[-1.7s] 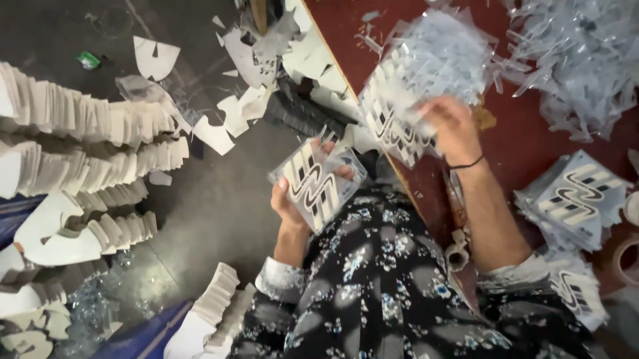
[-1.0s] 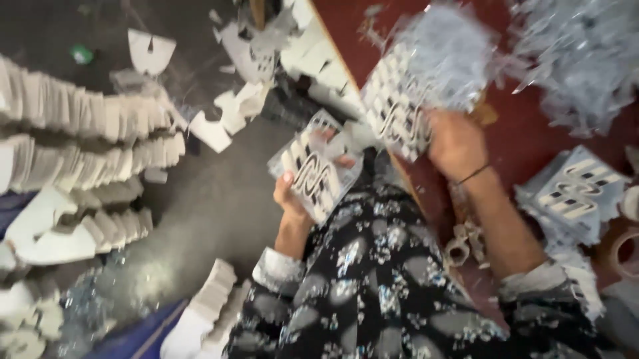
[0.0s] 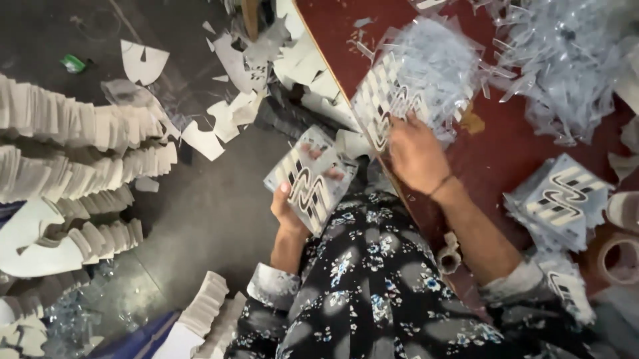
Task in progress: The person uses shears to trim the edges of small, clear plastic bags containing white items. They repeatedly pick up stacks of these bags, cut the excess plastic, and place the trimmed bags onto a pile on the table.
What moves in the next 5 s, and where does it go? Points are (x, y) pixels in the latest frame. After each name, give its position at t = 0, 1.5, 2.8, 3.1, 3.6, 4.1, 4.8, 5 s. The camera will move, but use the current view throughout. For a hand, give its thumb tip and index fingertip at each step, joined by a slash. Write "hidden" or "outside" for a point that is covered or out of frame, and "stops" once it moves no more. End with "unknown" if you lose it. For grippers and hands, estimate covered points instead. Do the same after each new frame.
stack of clear printed plastic bags: (310, 182) (323, 177) (322, 174) (331, 164) (312, 172) (312, 175) (323, 191) (324, 190)
left hand: (282, 179)/(307, 144) (309, 171)/(326, 136) (307, 172)/(321, 138) (322, 175)/(331, 152) (288, 173)/(308, 138) (269, 170)/(306, 135) (294, 181)/(329, 152) (302, 182)/(334, 153)
right hand: (393, 129)/(397, 124) (416, 104)/(421, 97) (405, 121)/(403, 119) (379, 167)/(369, 150) (406, 133)/(401, 120) (413, 127)/(412, 124) (341, 227)/(304, 164) (335, 227)/(301, 175)

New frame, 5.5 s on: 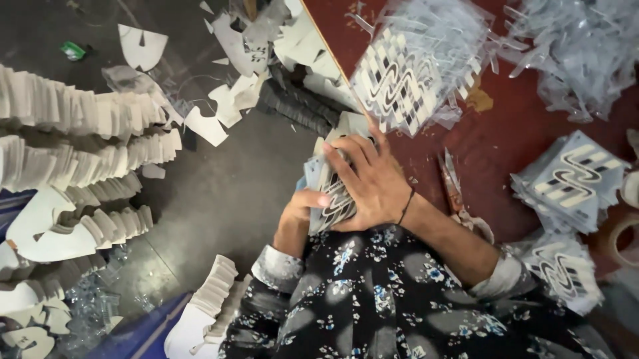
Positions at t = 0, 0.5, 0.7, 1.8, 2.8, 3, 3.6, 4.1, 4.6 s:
stack of clear printed plastic bags: (333, 185) (498, 143) (489, 143) (403, 97) (376, 101) (385, 124) (395, 146) (398, 165) (409, 140)
shears with cloth-wrapped handles: (456, 201) (456, 201) (456, 201) (465, 214) (419, 179) (418, 173) (429, 167) (431, 182) (461, 166)
left hand: (318, 195)/(349, 158) (421, 205)/(456, 169) (417, 158)/(443, 131) (394, 86)/(391, 75) (355, 88)/(362, 76) (353, 109)/(371, 93) (356, 155)/(391, 119) (360, 163)/(391, 129) (370, 115)/(404, 96)
right hand: (334, 229)/(326, 148) (477, 171)/(476, 180) (469, 148)/(467, 149) (454, 247)/(480, 234) (432, 235)/(392, 183) (419, 238)/(388, 162) (398, 247)/(415, 155) (403, 223)/(403, 180) (419, 212)/(418, 194)

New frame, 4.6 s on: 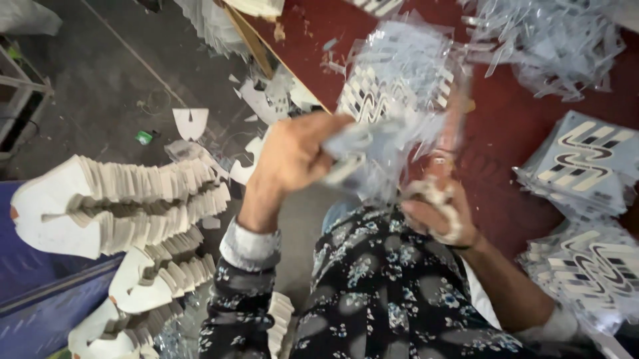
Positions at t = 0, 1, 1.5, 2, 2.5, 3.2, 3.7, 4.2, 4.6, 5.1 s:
stack of clear printed plastic bags: (366, 158) (365, 131) (373, 140) (401, 133) (400, 139) (387, 141) (389, 30) outside outside outside
shears with cloth-wrapped handles: (442, 168) (395, 208) (407, 185) (427, 191) (425, 194) (410, 194) (382, 212) (410, 134) (504, 112) (585, 101)
left hand: (330, 144)/(350, 124) (342, 101)/(349, 83) (356, 115)/(350, 101) (380, 106)/(381, 95) (382, 118)/(387, 106) (358, 120)/(366, 108) outside outside outside outside
right hand: (416, 218)/(414, 202) (380, 283)/(375, 220) (366, 254)/(384, 186) (383, 235)/(396, 189) (407, 232)/(393, 201) (402, 229)/(399, 221) (396, 274)/(354, 211) (388, 200)/(371, 138) (443, 172)/(416, 110) (474, 166)/(474, 91)

